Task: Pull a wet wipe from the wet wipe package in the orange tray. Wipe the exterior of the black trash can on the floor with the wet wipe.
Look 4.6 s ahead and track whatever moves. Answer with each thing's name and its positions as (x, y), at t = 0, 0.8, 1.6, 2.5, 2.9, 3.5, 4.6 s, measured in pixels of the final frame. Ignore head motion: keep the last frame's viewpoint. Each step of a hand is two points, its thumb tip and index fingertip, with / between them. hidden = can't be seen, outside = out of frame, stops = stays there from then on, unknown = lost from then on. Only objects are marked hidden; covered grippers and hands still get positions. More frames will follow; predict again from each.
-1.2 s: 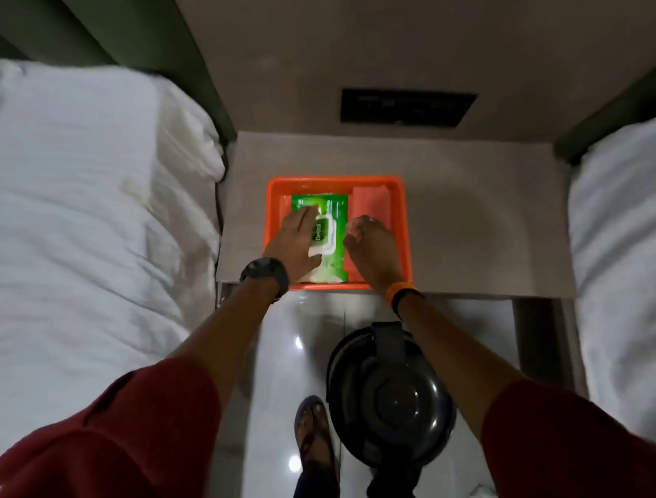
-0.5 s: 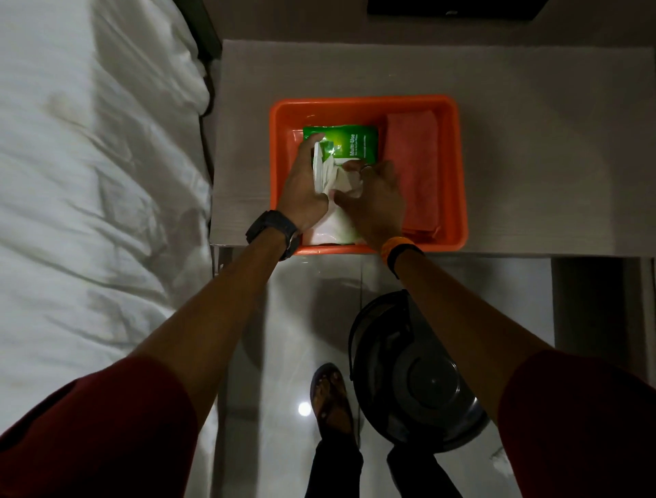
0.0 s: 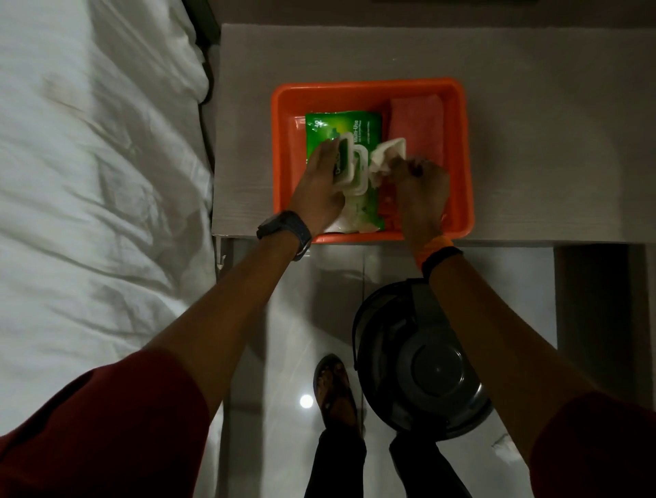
green wet wipe package: (345, 170) (329, 176) stops
white wet wipe: (386, 157) (493, 295) (551, 379) (475, 352) (444, 327) (451, 368) (472, 336)
black pedal trash can: (426, 359) (426, 359) (409, 357) (412, 377) (398, 376) (409, 377) (403, 349)
left hand: (332, 194)/(339, 143) (406, 216)/(407, 198) (495, 410)/(486, 370) (442, 437)/(441, 409) (417, 452)/(420, 426) (431, 426)/(430, 403) (402, 315)/(401, 316)
right hand: (391, 153)/(388, 173) (502, 291)/(511, 302) (570, 378)/(564, 376) (458, 371)/(453, 348) (435, 330)/(424, 318) (443, 391)/(432, 360) (473, 350)/(471, 330)

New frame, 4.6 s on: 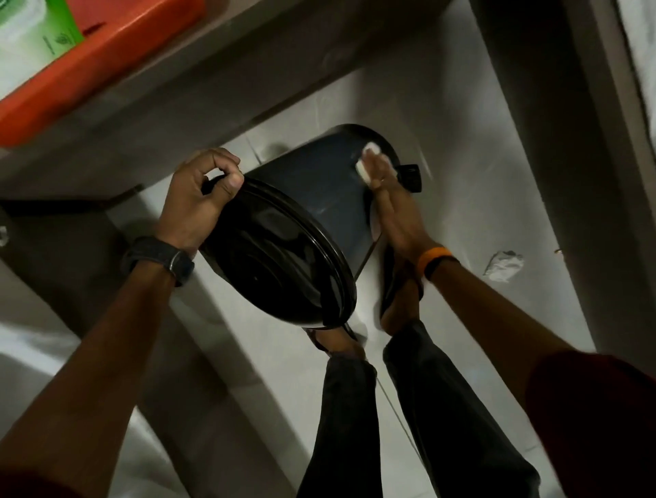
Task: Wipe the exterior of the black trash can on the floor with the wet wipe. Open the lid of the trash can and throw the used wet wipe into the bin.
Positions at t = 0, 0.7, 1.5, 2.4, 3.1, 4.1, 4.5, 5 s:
white wet wipe: (372, 163) (352, 161) (377, 152) (397, 187) (392, 199) (391, 212) (416, 255) (417, 274)
black pedal trash can: (302, 224) (305, 222) (321, 229) (338, 233) (320, 253) (310, 237) (312, 245) (309, 240)
left hand: (243, 178)/(246, 180) (308, 153)/(312, 168) (310, 154)/(280, 178) (296, 144)/(302, 172) (268, 166)/(249, 194) (359, 161)/(332, 178) (380, 242)/(354, 190) (390, 277)/(402, 224)
right hand: (376, 179)/(371, 157) (360, 161)/(348, 153) (380, 162)/(375, 147) (387, 205)/(392, 176) (384, 219)/(379, 196) (391, 223)/(385, 219) (405, 254)/(400, 256) (415, 266)/(407, 260)

